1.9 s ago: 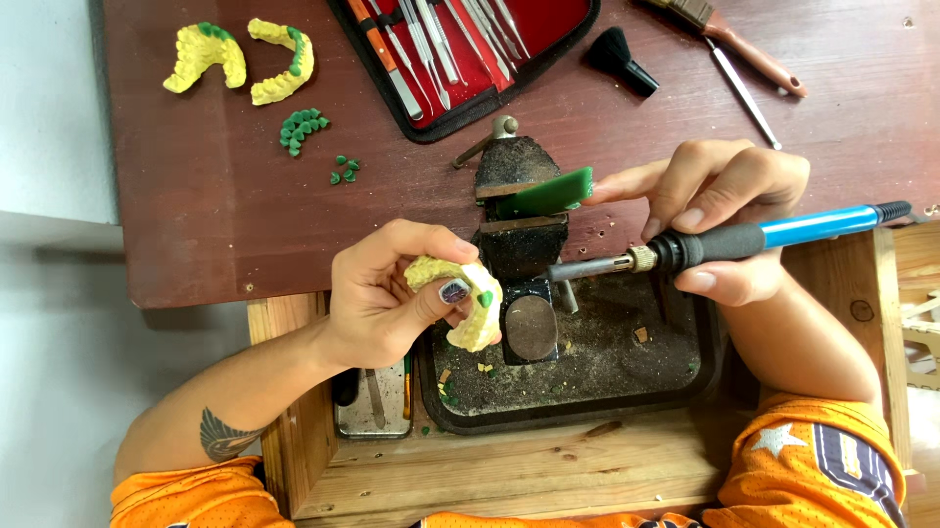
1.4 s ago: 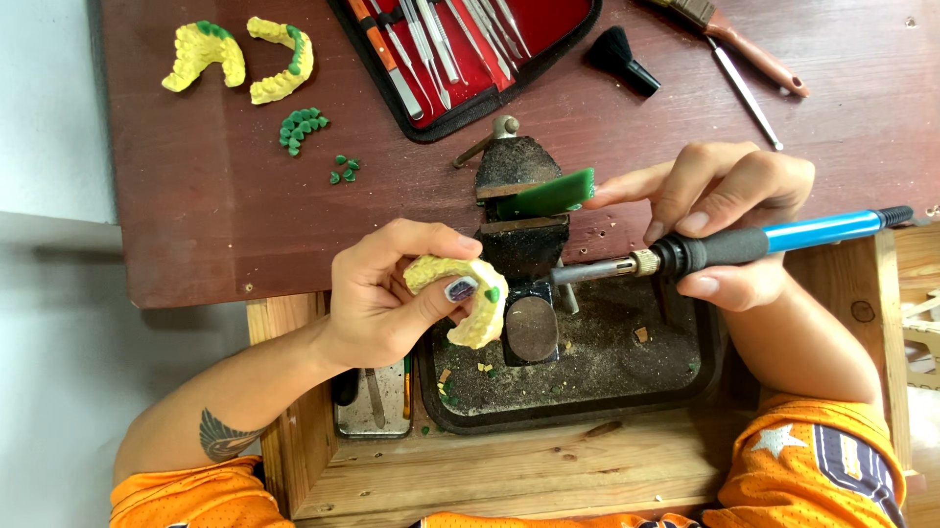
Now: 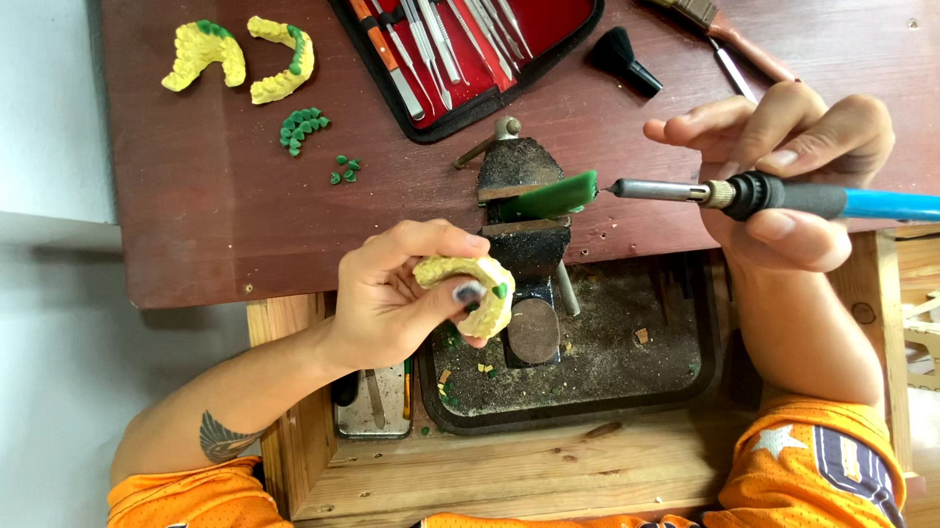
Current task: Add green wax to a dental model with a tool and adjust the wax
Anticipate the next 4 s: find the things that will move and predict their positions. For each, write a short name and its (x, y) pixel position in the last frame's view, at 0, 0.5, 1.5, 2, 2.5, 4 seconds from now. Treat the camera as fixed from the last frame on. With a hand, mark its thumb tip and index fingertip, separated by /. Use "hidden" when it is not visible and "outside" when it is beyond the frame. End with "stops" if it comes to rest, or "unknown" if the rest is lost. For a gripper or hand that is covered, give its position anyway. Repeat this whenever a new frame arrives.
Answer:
yellow dental model with one green wax tooth: (491, 282) (497, 287) (516, 279) stops
blue soldering iron with gray grip: (801, 201) (801, 200) (733, 261) stops
left hand: (472, 286)/(480, 249) (490, 339)/(464, 256) (497, 328)/(481, 243) stops
right hand: (766, 218)/(788, 168) (767, 218)/(790, 168) (690, 291)/(700, 250) stops

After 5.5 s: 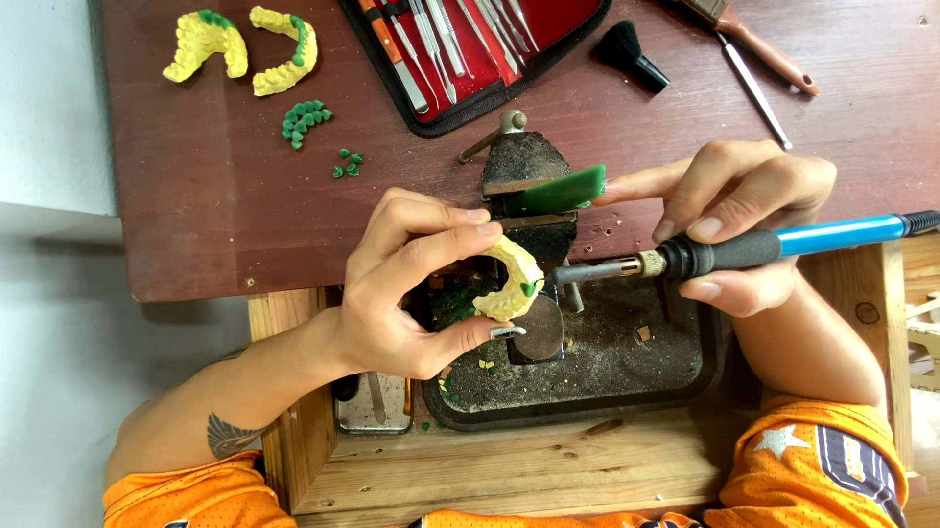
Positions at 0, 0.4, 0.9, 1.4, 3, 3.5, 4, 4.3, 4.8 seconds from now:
yellow dental model with one green wax tooth: (521, 274) (520, 275) (502, 277) (501, 276) (495, 265) (490, 250) (484, 253) (484, 255) (502, 276)
blue soldering iron with gray grip: (740, 251) (757, 243) (766, 239) (765, 238) hidden outside outside outside outside
left hand: (502, 324)/(487, 233) (500, 328)/(483, 233) (472, 345)/(472, 218) (473, 347)/(472, 216) (473, 334)/(465, 203) (469, 320)/(465, 192) (466, 324)/(461, 192) (462, 329)/(459, 192) (487, 343)/(470, 220)
right hand: (696, 283)/(711, 238) (712, 278)/(727, 225) (729, 275)/(739, 217) (732, 274)/(742, 217) unknown

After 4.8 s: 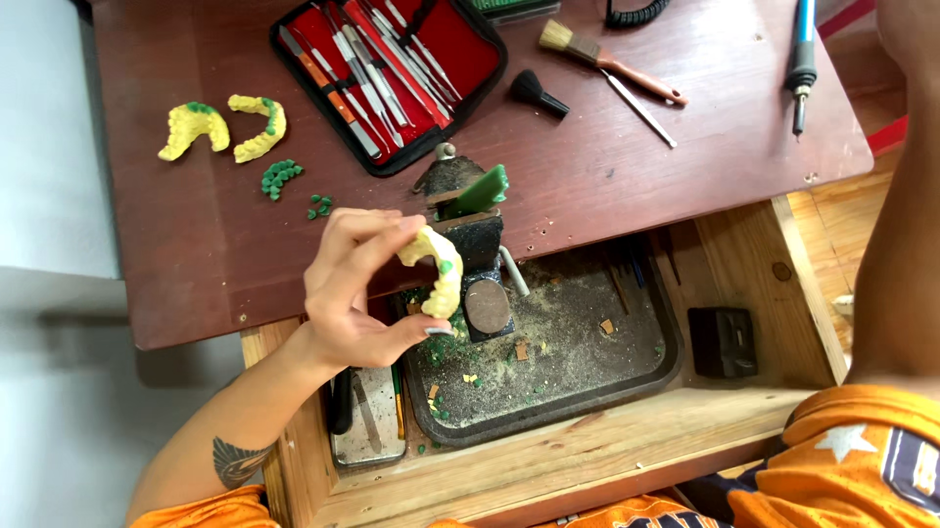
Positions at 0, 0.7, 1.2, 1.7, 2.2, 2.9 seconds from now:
yellow dental model with one green wax tooth: (444, 267) (451, 353) (502, 325) (485, 337) (488, 348) (461, 360)
left hand: (440, 324)/(411, 226) (408, 390)/(447, 317) (485, 349)/(498, 327) (486, 358)/(479, 340) (473, 367)/(463, 366) (453, 377)/(458, 341)
right hand: (876, 45)/(906, 40) (485, 347)/(468, 313) (503, 341)/(504, 308) (506, 349)/(504, 314) (505, 351)/(489, 316) (492, 373)/(481, 318)

